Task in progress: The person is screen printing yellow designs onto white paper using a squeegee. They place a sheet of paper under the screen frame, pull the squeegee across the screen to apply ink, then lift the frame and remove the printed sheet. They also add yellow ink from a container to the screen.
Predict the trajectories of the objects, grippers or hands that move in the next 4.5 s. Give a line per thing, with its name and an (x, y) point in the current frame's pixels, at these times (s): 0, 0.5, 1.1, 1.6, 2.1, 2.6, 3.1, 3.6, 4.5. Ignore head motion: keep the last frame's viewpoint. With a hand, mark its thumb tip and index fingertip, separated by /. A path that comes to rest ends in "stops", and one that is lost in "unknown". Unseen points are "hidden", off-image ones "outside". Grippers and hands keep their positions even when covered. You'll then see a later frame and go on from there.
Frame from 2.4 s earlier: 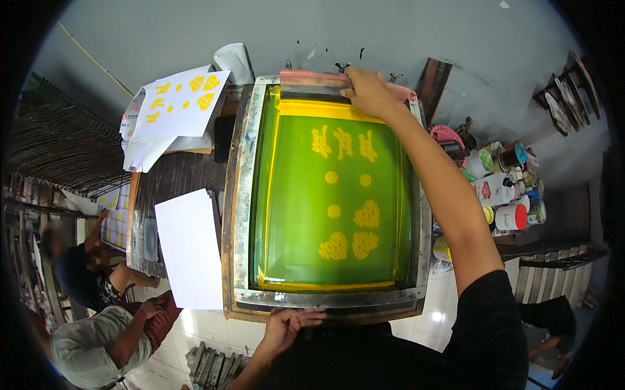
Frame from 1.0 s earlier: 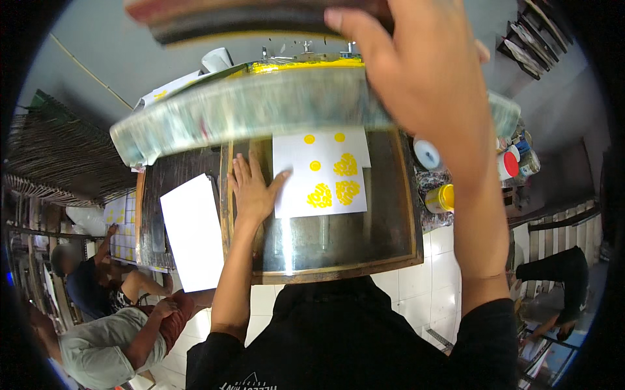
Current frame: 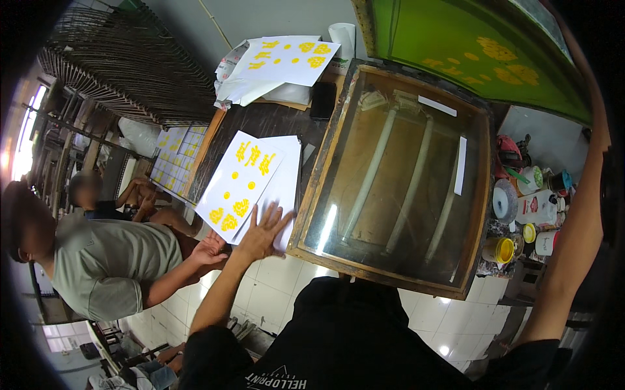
squeegee with reddish wooden handle: hidden hidden hidden hidden hidden (436, 179) (409, 216) (429, 118) (433, 119)
green printing screen in metal frame: hidden hidden (467, 45) (463, 46) (459, 47) (422, 163) (415, 164) stops
white paper sheet: (276, 190) (269, 199) (346, 197) (413, 168) (424, 164) hidden hidden hidden hidden
left hand: (282, 248)/(286, 211) (277, 242)/(283, 228) (388, 184)/(381, 150) (453, 160)/(447, 130) (473, 139)/(459, 109) (372, 245)/(381, 250) (356, 254)/(370, 256) stops

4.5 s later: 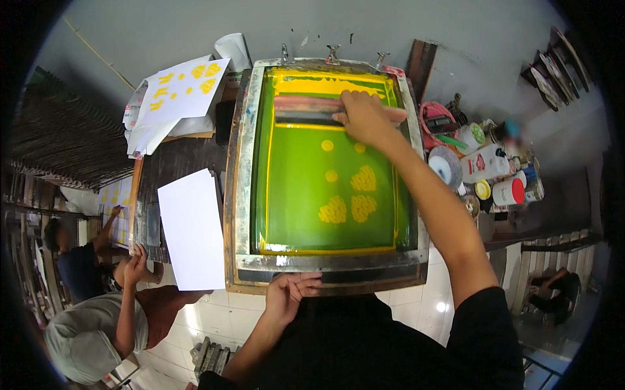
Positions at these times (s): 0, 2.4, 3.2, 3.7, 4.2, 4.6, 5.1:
squeegee with reddish wooden handle: (340, 110) hidden hidden (405, 18) (335, 232) (336, 206) (336, 92)
green printing screen in metal frame: (332, 161) (368, 24) (359, 22) (347, 104) (333, 163) stops
white paper sheet: (193, 230) (228, 243) (328, 163) (356, 205) hidden hidden hidden
left hand: (291, 274)/(311, 274) (265, 262)/(255, 237) (372, 134)/(362, 110) (310, 182)/(327, 153) (301, 273)/(315, 264) (301, 277)/(315, 272) (300, 283)/(311, 277)

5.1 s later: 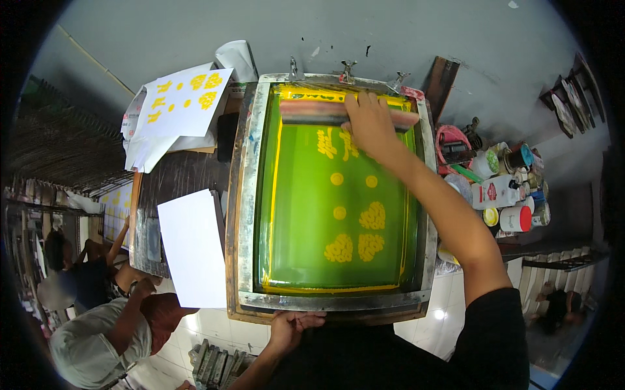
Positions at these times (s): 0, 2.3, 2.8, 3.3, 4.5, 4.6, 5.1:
squeegee with reddish wooden handle: (349, 114) hidden hidden hidden (470, 181) (390, 240) (338, 268)
green printing screen in metal frame: (339, 191) hidden hidden (392, 52) (364, 167) (354, 216) (342, 195)
white paper sheet: hidden (174, 259) (151, 271) (151, 271) (151, 271) hidden hidden
white paper sheet: (193, 250) (193, 250) (195, 262) (242, 253) (366, 283) stops
left hand: (301, 312)/(313, 304) (138, 253)/(130, 249) (210, 298)/(208, 279) (264, 218)/(243, 188) (285, 289)/(306, 230) (291, 320)/(305, 291) (298, 301)/(311, 294)

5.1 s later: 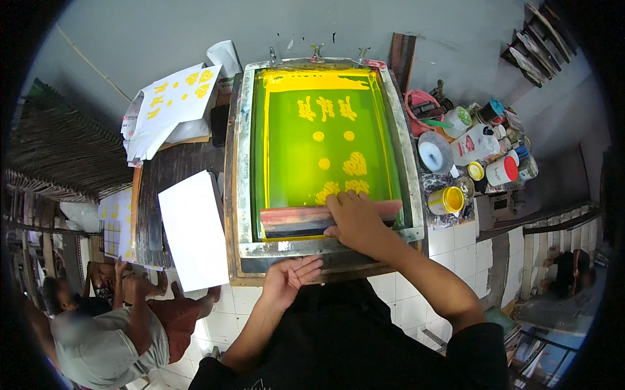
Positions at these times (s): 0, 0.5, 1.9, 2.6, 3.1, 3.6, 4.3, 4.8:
squeegee with reddish wooden handle: (331, 216) (326, 147) (336, 203) hidden hidden hidden hidden hidden
green printing screen in metal frame: (326, 156) (326, 156) (326, 156) (325, 35) (336, 26) (345, 20) (327, 25) (320, 18)
white paper sheet: (348, 179) (348, 179) (348, 179) (348, 179) (172, 228) (145, 244) stops
white paper sheet: (194, 231) (194, 231) (194, 231) (194, 231) (194, 231) (195, 236) (291, 187) (323, 156)
left hand: (298, 260)/(310, 254) (292, 269)/(311, 271) (293, 262)/(307, 258) (274, 191)/(232, 165) (141, 244)/(137, 240) (225, 276)/(222, 257) (325, 152)/(315, 128) (362, 121)/(349, 98)
right hand: (327, 233)/(334, 208) (323, 157)/(329, 141) (331, 211)/(338, 194) outside unknown

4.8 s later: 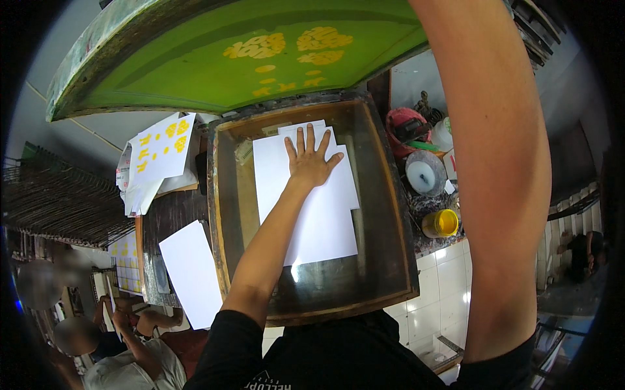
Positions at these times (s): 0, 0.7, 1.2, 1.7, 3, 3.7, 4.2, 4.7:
squeegee with reddish wooden handle: hidden (299, 248) (312, 249) (296, 132) (312, 268) hidden hidden hidden
green printing screen in metal frame: (273, 57) (305, 196) (307, 196) (307, 196) (302, 197) (271, 77) (283, 71) (292, 66)
white paper sheet: (306, 197) hidden hidden hidden hidden (258, 240) (167, 294) (106, 304)
left hand: (341, 154)/(326, 130) (284, 305)/(294, 301) (290, 305)/(305, 298) (290, 313)/(307, 309) (274, 314)/(291, 300) (221, 260)/(217, 258) (199, 302)/(181, 283) (236, 322)/(236, 307)
right hand: outside (309, 259)/(310, 232) (315, 254)/(314, 242) (298, 142)/(295, 124) (320, 272)/(320, 258) outside unknown

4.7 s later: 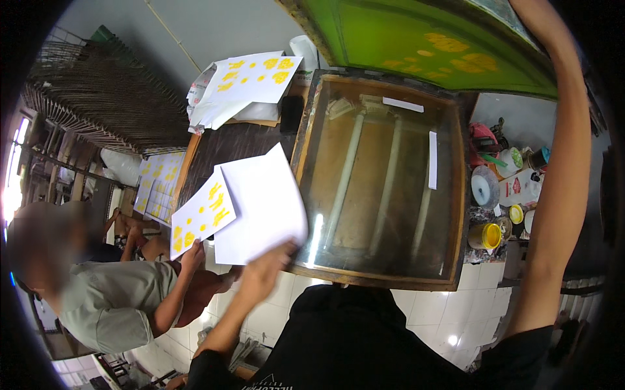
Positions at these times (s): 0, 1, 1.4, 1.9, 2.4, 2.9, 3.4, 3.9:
squeegee with reddish wooden handle: hidden hidden outside (392, 220) (391, 210) (396, 109) (400, 85) (399, 207)
green printing screen in metal frame: (430, 49) (415, 37) (387, 50) (387, 160) stops
white paper sheet: (262, 205) (383, 167) (391, 159) hidden hidden hidden hidden hidden
left hand: (282, 262)/(287, 247) (428, 149)/(418, 122) (446, 134)/(434, 111) (362, 259)/(370, 249) (353, 266)/(367, 263) (343, 282)/(359, 275) (353, 269)/(365, 266) (356, 261)/(370, 258)
right hand: outside outside (479, 6)/(486, 2) (396, 234)/(406, 210) (391, 220)/(396, 203) (395, 118)/(400, 103) (398, 92)/(403, 81) (403, 213)/(409, 202)

